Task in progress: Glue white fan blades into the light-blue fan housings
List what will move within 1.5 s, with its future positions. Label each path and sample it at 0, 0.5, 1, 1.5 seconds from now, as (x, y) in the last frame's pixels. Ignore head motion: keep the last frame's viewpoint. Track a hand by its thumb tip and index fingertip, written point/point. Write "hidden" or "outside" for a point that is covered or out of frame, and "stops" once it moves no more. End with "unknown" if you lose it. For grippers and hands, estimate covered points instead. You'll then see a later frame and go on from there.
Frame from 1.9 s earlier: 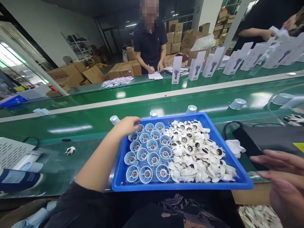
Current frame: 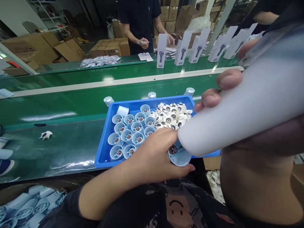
light-blue fan housing: (180, 154) (158, 139) (126, 129) (124, 136)
left hand: (190, 167)/(189, 146) (165, 148)/(163, 130) (135, 133)/(127, 119) (130, 142)/(127, 121)

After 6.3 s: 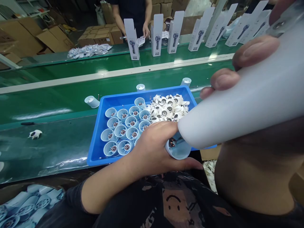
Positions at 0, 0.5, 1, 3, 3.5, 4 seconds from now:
white glue dispenser with green cap: hidden hidden (276, 90) (276, 90) (276, 90) outside
light-blue fan housing: (178, 146) (130, 129) (118, 132) hidden (53, 99) (53, 99)
light-blue fan housing: (140, 103) (140, 103) (140, 103) (140, 103) (139, 104) (136, 95)
left hand: (205, 171)/(188, 136) (147, 137)/(139, 120) (136, 137)/(128, 125) unknown

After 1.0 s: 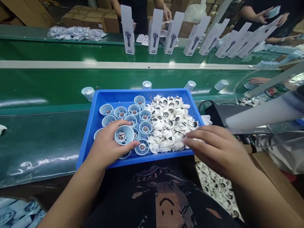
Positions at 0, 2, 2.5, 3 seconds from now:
white glue dispenser with green cap: (266, 114) (266, 114) (266, 114) outside
light-blue fan housing: (124, 136) hidden (38, 87) (38, 87)
light-blue fan housing: (140, 101) (140, 101) (140, 103) (139, 93)

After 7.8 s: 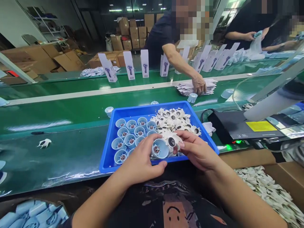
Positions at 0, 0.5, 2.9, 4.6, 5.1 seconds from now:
white glue dispenser with green cap: (273, 103) (273, 103) hidden (248, 121) (248, 121)
light-blue fan housing: (160, 149) (158, 151) (104, 113) stops
light-blue fan housing: (121, 124) (121, 124) (151, 148) (134, 139) (121, 140)
white fan blade: (173, 142) (165, 148) hidden hidden hidden
left hand: (162, 163)/(161, 139) (163, 156)/(165, 137) (152, 160)/(154, 134) (143, 142)/(136, 131) (133, 141)/(123, 130)
right hand: (176, 143)/(172, 138) (163, 149)/(160, 149) unknown

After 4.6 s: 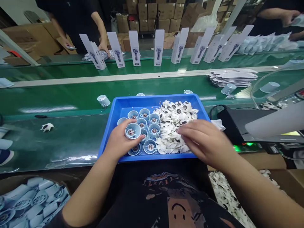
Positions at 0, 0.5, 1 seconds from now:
light-blue fan housing: (133, 132) (121, 131) (122, 136)
left hand: (143, 135)/(136, 123) (132, 133)/(122, 121) (130, 141)/(123, 125)

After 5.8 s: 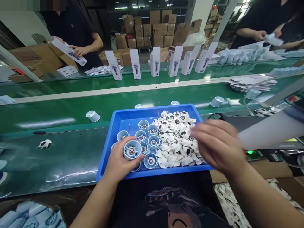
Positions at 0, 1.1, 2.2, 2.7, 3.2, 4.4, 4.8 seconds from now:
light-blue fan housing: (133, 150) (113, 170) (80, 146) (74, 130) (68, 114) stops
white fan blade: hidden (148, 129) (81, 142) (74, 128) (67, 112) stops
left hand: (141, 154)/(134, 140) (136, 171)/(129, 150) (93, 145)/(88, 137) unknown

